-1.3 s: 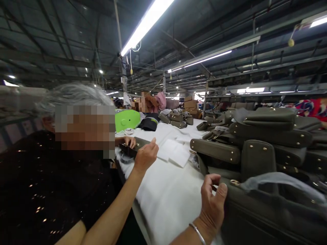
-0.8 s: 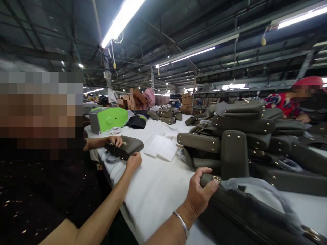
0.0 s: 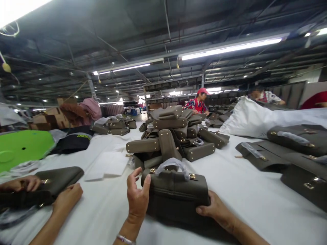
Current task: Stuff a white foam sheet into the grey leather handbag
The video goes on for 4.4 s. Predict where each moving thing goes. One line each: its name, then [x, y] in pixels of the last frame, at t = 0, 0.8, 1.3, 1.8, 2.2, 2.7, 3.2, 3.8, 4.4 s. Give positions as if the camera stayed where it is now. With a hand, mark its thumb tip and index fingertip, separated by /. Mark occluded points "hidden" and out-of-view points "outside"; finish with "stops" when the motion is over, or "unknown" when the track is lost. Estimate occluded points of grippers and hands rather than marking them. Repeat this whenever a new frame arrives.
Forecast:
grey leather handbag: [175, 196] [184, 199] [186, 198] [182, 198] [182, 201] [184, 201] [178, 214] [177, 212] [179, 211]
left hand: [149, 174]/[141, 168] [170, 190]/[166, 163] [166, 180]/[165, 166] [168, 175]/[170, 163] [170, 177]/[168, 170] [174, 179]/[165, 174] [167, 240]/outside [172, 232]/[178, 236] [196, 193]/[194, 175]
right hand: [200, 209]/[189, 188] [202, 213]/[192, 190] [204, 196]/[195, 179] [203, 198]/[193, 185] [203, 201]/[193, 192] [201, 202]/[194, 194] [211, 202]/[195, 186] [194, 206]/[195, 179] [192, 214]/[200, 174]

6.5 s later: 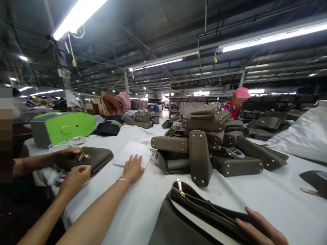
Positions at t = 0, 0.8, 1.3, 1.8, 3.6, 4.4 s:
grey leather handbag: hidden hidden outside outside [224, 226] outside
white foam sheet: [134, 154] [142, 139] outside outside outside outside
left hand: [143, 168]/[141, 156] [135, 150]/[137, 149] [228, 215]/[233, 218] outside/[222, 187] unknown

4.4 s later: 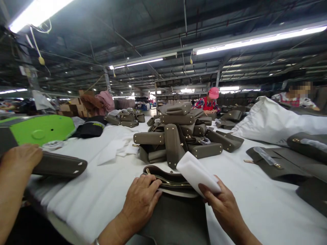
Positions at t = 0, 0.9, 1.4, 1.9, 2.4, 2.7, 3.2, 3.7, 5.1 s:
grey leather handbag: [174, 204] [168, 217] [167, 207] [161, 204] [162, 203] [163, 197] [162, 198] [159, 201] [175, 188]
white foam sheet: [198, 174] [191, 184] [171, 171] [168, 180] [166, 170] [166, 173] [162, 179] [162, 178] [159, 173]
left hand: [159, 192]/[162, 183] [173, 209]/[166, 192] [171, 196]/[164, 181] [162, 193]/[157, 182] [160, 188]/[160, 162] [151, 171]/[155, 168] [146, 171]/[151, 173] [146, 169]/[152, 173] unknown
right hand: [201, 184]/[202, 182] [195, 187]/[194, 177] [181, 175]/[178, 171] [175, 181]/[174, 177] [162, 180]/[163, 167] [168, 181]/[176, 179] [169, 178]/[173, 179] [167, 180]/[171, 177] [161, 178]/[165, 176]

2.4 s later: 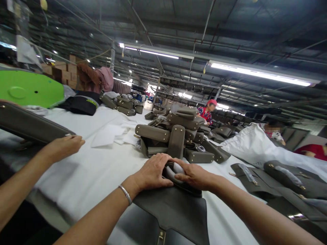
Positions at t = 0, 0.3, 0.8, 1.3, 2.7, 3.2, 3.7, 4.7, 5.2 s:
grey leather handbag: [176, 201] [177, 196] [174, 196] [170, 198] [180, 188] [180, 179] [191, 189] [180, 183] [184, 180]
white foam sheet: [177, 169] [177, 172] [171, 178] [169, 177] [164, 171] [171, 170] [189, 173] [190, 172] hidden
left hand: [170, 186]/[173, 161] [162, 168]/[165, 166] [155, 166]/[160, 170] [155, 165]/[160, 169] unknown
right hand: [175, 179]/[173, 166] [181, 181]/[186, 181] [179, 178]/[181, 179] [175, 179]/[178, 177] [166, 176]/[169, 174] [176, 171]/[177, 171] [193, 177]/[196, 170] [193, 187]/[194, 175] [190, 189]/[190, 176]

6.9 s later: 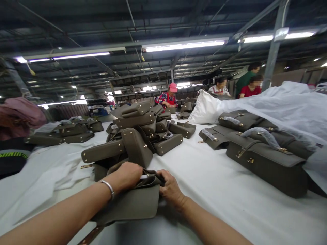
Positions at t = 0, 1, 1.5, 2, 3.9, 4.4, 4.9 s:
white foam sheet: [144, 177] hidden hidden hidden hidden hidden [122, 179]

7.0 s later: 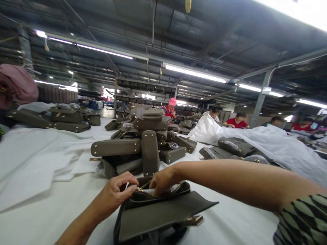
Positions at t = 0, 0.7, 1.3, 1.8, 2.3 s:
grey leather handbag: [156, 214] [157, 215] [156, 211] [167, 202] [156, 210]
left hand: [138, 184]/[138, 189] [134, 192]/[135, 189] [134, 189]/[126, 194] unknown

